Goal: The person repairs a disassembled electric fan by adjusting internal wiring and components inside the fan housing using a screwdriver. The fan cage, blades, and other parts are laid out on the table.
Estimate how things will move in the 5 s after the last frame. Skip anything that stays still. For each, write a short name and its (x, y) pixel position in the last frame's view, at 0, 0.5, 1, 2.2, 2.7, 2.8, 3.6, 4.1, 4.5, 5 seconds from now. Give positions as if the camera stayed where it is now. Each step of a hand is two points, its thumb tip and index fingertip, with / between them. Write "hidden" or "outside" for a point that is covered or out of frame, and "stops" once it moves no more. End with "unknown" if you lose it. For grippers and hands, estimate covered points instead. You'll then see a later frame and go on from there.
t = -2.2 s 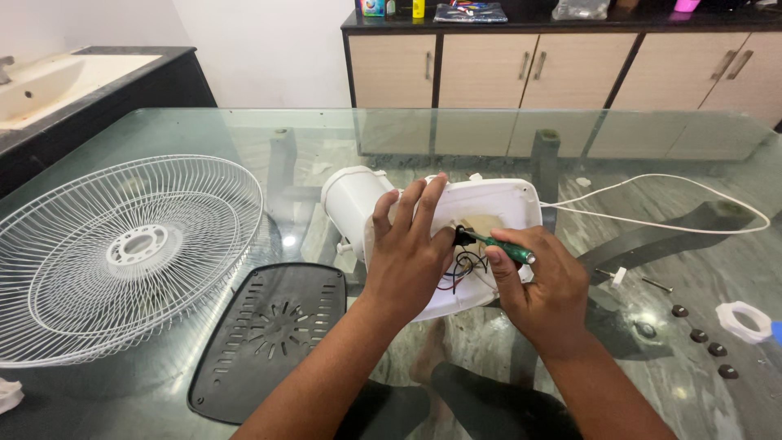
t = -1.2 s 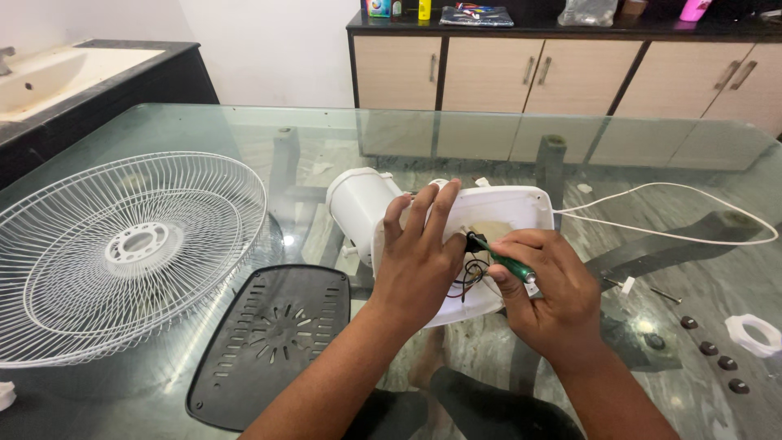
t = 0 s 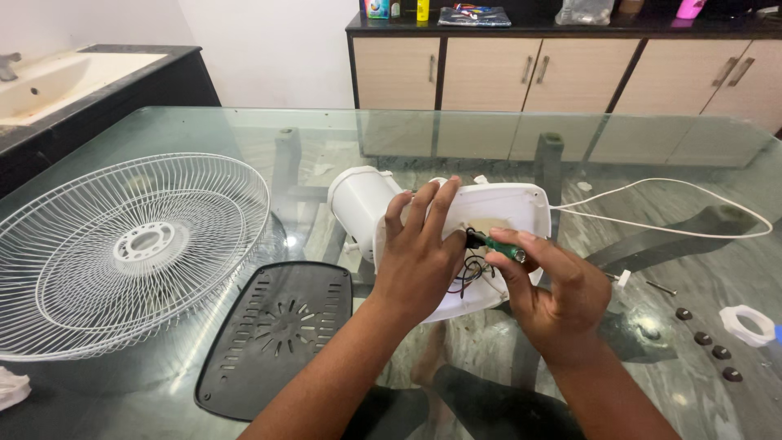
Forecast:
left hand: (462, 249)/(453, 242) (463, 249)/(458, 239) (470, 254)/(467, 231) (467, 249)/(461, 231) stops
right hand: (489, 253)/(515, 233) (493, 251)/(504, 240) (495, 252)/(518, 240) (492, 250)/(507, 238) (494, 253)/(505, 247) (492, 251)/(503, 247) (490, 264)/(499, 252) (489, 259)/(500, 263) (487, 263)/(499, 261) (488, 264)/(496, 250)

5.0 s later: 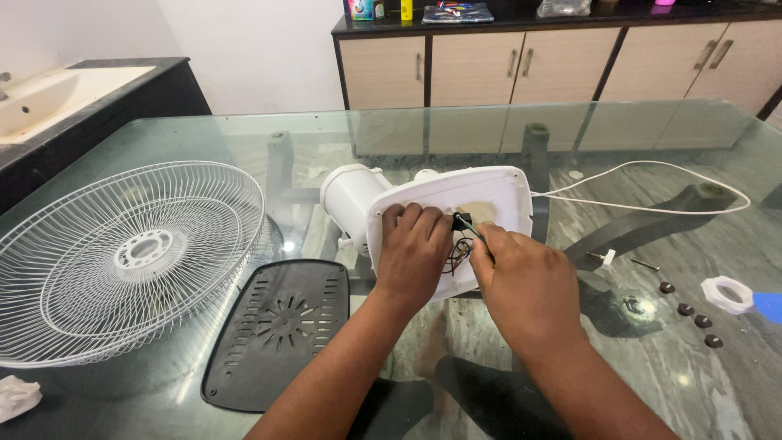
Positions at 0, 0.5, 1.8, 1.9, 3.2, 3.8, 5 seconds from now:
right hand: (473, 243)/(480, 230) (474, 239)/(488, 232) (482, 238)/(494, 241) (482, 236)/(492, 239) (480, 242)/(494, 231) (481, 238)/(492, 229) (474, 234)/(487, 235)

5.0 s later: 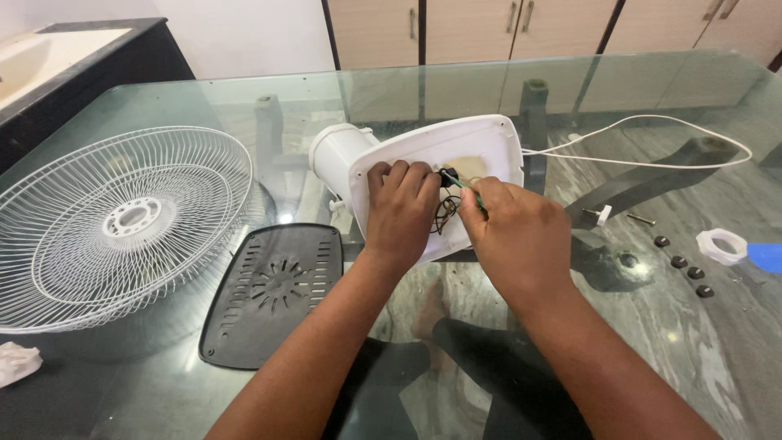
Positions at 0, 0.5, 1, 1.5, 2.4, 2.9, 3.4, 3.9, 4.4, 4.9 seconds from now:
green-handled screwdriver: (472, 193) (476, 197) (475, 205) (483, 199) (487, 194) (488, 196) (483, 194) (480, 195) (489, 192) (491, 191)
left hand: (434, 193)/(436, 181) (441, 197)/(437, 174) (386, 162)/(378, 150) (391, 164)/(388, 159) (392, 164)/(391, 162) stops
right hand: (462, 194)/(476, 195) (467, 196)/(474, 188) (466, 203)/(472, 192) (470, 195)/(481, 193) (477, 188)/(486, 189) (478, 187)/(486, 193) (475, 200)/(486, 188) (469, 197)/(483, 190) (477, 186)/(489, 191) (481, 193)/(491, 181)

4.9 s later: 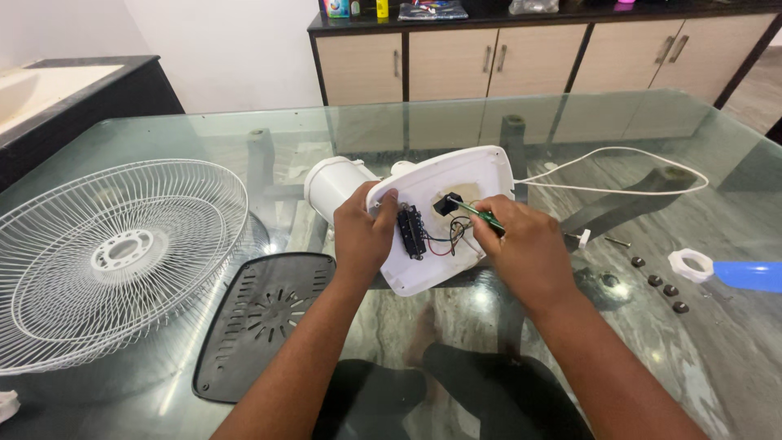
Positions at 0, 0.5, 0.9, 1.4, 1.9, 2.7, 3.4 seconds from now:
green-handled screwdriver: (483, 216) (482, 225) (482, 218) (478, 222) (479, 218) (475, 216) (467, 207)
left hand: (392, 192)/(390, 189) (394, 195)/(393, 192) (395, 194)/(393, 190) (392, 194)/(391, 191) (396, 198)/(392, 192) (390, 234)/(406, 191) (388, 233)/(408, 196)

